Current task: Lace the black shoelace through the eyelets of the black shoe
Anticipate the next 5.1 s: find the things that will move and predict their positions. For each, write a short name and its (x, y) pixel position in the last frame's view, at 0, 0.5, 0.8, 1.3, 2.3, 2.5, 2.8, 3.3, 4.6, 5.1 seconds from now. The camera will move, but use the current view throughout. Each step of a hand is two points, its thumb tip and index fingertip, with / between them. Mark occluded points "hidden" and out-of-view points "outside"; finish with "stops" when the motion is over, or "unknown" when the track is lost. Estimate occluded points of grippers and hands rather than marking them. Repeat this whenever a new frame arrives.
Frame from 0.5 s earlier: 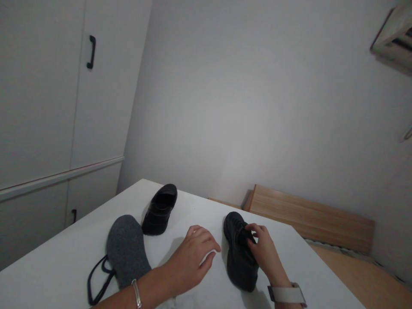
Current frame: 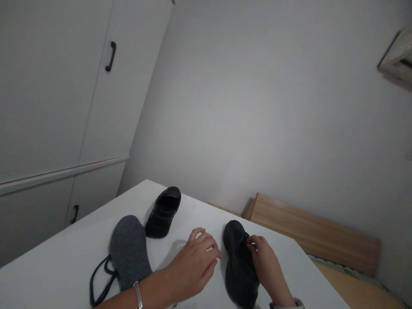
black lace-up shoe: (240, 264) (211, 274) (211, 277) (211, 277) (210, 276) stops
black shoelace: (240, 239) (214, 248) (217, 248) (220, 250) (216, 248) (216, 248) (217, 249) (217, 247) (215, 252) (215, 250)
left hand: (214, 261)/(223, 264) (207, 252)/(216, 250) (207, 252)/(216, 250) (206, 254)/(216, 253) (207, 255)/(215, 252) (207, 254)/(215, 252) (205, 255)/(215, 251) stops
right hand: (251, 244)/(247, 245) (216, 250)/(216, 253) (221, 248)/(223, 253) (227, 244)/(227, 248) (218, 249)/(216, 247) (218, 250)/(217, 251) (220, 248)/(219, 249) (221, 245)/(221, 249) (216, 253)/(215, 248) (217, 251)/(214, 248)

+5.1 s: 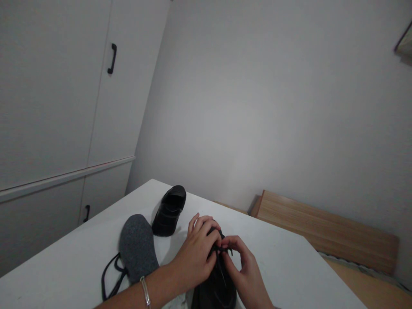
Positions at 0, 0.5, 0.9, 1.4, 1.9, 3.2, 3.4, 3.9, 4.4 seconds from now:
black shoelace: (222, 249) (222, 249) (223, 249) (223, 249) (230, 252) (219, 245) stops
left hand: (210, 253)/(220, 249) (211, 252)/(221, 247) (211, 252)/(221, 248) (212, 251)/(220, 249) (209, 257)/(217, 256) (213, 252)/(217, 235) stops
right hand: (224, 250)/(221, 247) (225, 252)/(221, 244) (225, 253)/(221, 245) (226, 253)/(222, 245) (236, 247)/(234, 241) (224, 251)/(228, 235) (224, 250)/(226, 236) (226, 248)/(226, 239) (227, 248)/(227, 240)

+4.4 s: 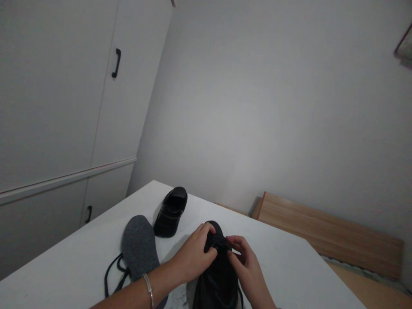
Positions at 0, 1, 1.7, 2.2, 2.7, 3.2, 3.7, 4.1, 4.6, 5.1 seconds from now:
left hand: (210, 251)/(217, 238) (207, 247)/(208, 239) (207, 248)/(207, 240) (206, 250)/(207, 241) (206, 250)/(207, 242) (206, 250)/(207, 242) (206, 250)/(206, 243) (210, 250)/(207, 243) (208, 246)/(210, 243) (209, 238)/(211, 238)
right hand: (228, 249)/(227, 242) (228, 248)/(230, 249) (229, 250)/(233, 254) (228, 250)/(233, 254) (228, 250)/(233, 255) (228, 251)/(234, 257) (227, 250)/(233, 257) (227, 251)/(233, 257) (230, 249)/(229, 253) (233, 243)/(232, 248)

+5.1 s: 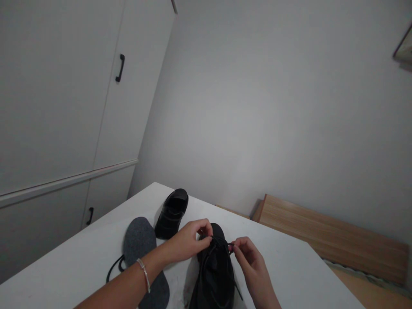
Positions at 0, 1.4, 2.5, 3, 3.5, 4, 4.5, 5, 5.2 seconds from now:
left hand: (210, 240)/(211, 240) (215, 231)/(211, 227) (210, 240)/(210, 239) (208, 239)/(210, 239) (209, 240)/(208, 240) (210, 232)/(209, 229) (212, 234)/(213, 222) (207, 228)/(211, 224) (206, 227)/(211, 227)
right hand: (234, 244)/(233, 249) (237, 243)/(237, 241) (227, 249)/(227, 251) (230, 245)/(229, 250) (228, 246)/(229, 253) (233, 245)/(234, 246) (236, 245)/(237, 239) (242, 242)/(243, 240) (243, 241)/(245, 241)

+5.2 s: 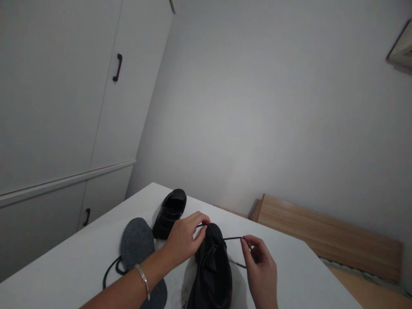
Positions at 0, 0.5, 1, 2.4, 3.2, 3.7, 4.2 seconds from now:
left hand: (204, 227)/(210, 227) (209, 221)/(204, 247) (207, 236)/(209, 238) (209, 231)/(206, 234) (209, 224)/(205, 234) (206, 228)/(201, 235) (209, 230)/(201, 237)
right hand: (242, 240)/(244, 241) (243, 240)/(238, 254) (226, 244)/(225, 247) (233, 242)/(232, 247) (238, 239)/(234, 246) (231, 244)/(231, 248) (232, 244)/(232, 250)

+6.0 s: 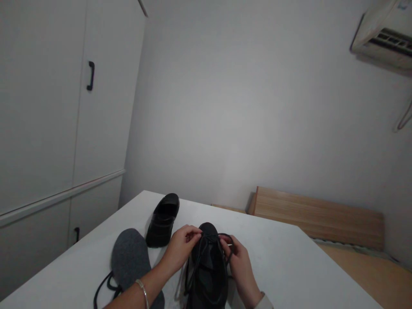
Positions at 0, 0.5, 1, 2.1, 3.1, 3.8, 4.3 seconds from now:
black lace-up shoe: (209, 268) (209, 268) (209, 268) (209, 268) (209, 268) (204, 263) (200, 259)
black shoelace: (212, 238) (213, 237) (216, 234) (217, 225) (152, 249) (149, 281) (149, 281)
left hand: (201, 235)/(203, 235) (202, 231)/(204, 234) (192, 229)/(196, 226) (171, 201)/(168, 200) (173, 214)/(177, 223) (175, 240)/(189, 245) (187, 242)/(197, 244)
right hand: (219, 238)/(217, 239) (227, 235)/(223, 238) (235, 236)/(234, 235) (280, 237)/(283, 237) (189, 268)/(162, 255) unknown

